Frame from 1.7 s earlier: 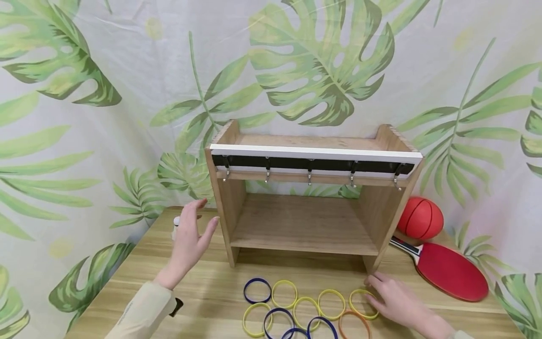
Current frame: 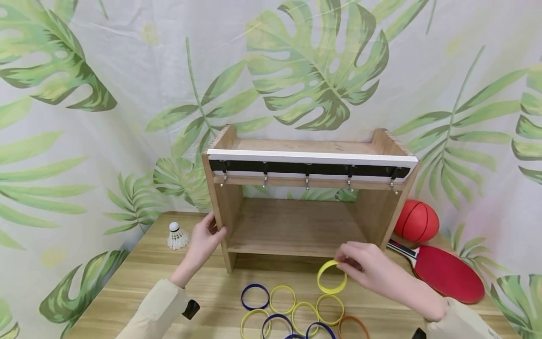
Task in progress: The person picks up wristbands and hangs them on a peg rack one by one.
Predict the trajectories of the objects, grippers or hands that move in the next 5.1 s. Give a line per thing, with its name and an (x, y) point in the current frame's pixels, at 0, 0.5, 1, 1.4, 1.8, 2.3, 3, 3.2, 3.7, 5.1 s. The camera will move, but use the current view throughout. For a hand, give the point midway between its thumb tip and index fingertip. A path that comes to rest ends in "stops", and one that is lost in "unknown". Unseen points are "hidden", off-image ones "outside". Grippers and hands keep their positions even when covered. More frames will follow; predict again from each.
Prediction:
yellow wristband: (332, 277) (283, 244) (235, 201) (232, 192) (228, 197) stops
orange wristband: (354, 330) (354, 330) (354, 330) (354, 330) (354, 330) (354, 330) (354, 331) (355, 331) (356, 322) (268, 192)
right hand: (324, 264) (277, 230) (229, 189) (222, 183) (222, 185) (286, 254) (342, 314) (344, 315) (343, 300) (260, 184)

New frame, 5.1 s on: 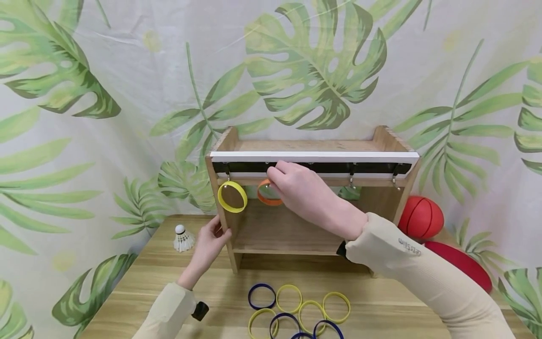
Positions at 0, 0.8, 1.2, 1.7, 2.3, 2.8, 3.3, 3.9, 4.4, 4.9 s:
yellow wristband: (336, 307) (336, 307) (336, 307) (337, 305) (331, 271) (321, 210) (313, 196) (308, 196) stops
right hand: (262, 184) (315, 257) (333, 290) (332, 291) (325, 259) (318, 203) (307, 186) (320, 220) (322, 310) (321, 321)

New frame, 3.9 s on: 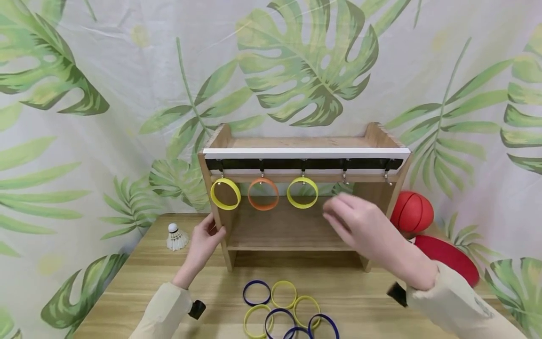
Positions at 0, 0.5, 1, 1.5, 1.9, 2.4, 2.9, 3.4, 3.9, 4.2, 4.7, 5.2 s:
blue wristband: (324, 328) (324, 328) (324, 329) (331, 301) (348, 231) (347, 193) (342, 194) stops
yellow wristband: (307, 311) (307, 311) (307, 311) (307, 311) (307, 311) (307, 311) (307, 311) (307, 311) (307, 312) (309, 312) (334, 277) (377, 222)
right hand: (313, 216) (316, 305) (315, 317) (324, 287) (341, 220) (346, 183) (349, 192) (312, 273) (302, 299) (303, 295) (322, 261) (372, 209)

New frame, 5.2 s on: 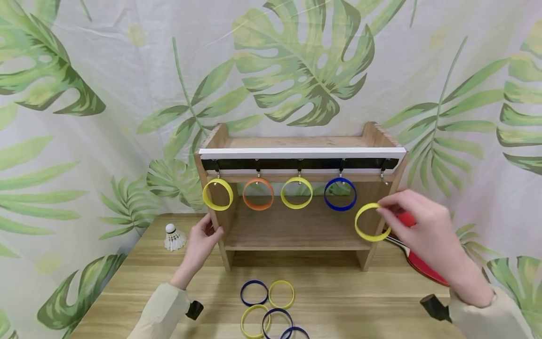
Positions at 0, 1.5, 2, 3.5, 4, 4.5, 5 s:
yellow wristband: (373, 222) (379, 195) stops
blue wristband: (278, 324) (278, 324) (278, 324) (261, 274) (221, 202) (219, 192) (218, 194)
right hand: (367, 209) (324, 257) (290, 314) (257, 261) (214, 191) (209, 181) (212, 187)

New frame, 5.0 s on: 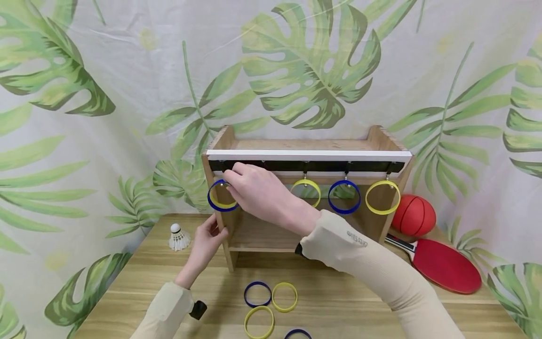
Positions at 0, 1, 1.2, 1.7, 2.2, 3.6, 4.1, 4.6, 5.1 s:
blue wristband: (298, 335) (296, 337) (295, 337) (295, 335) (289, 310) (263, 194) stops
right hand: (219, 187) (286, 324) (287, 330) (287, 327) (278, 294) (258, 184) (274, 254) (284, 286) (285, 285)

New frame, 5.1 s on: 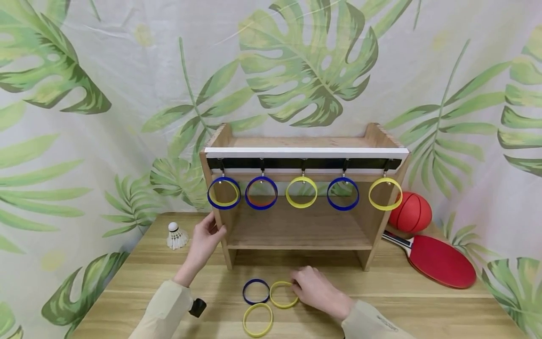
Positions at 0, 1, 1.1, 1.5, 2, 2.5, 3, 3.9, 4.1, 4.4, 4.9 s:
yellow wristband: (284, 295) (301, 217) (304, 206) (304, 191) stops
yellow wristband: (258, 320) (258, 320) (258, 320) (258, 320) (258, 320) (258, 320) (258, 320) (276, 318) (289, 296) (314, 243) (344, 193)
right hand: (283, 283) (295, 206) (297, 195) (297, 179) (298, 185) (275, 273) (260, 304) (270, 295) (281, 276) (309, 230) (341, 180)

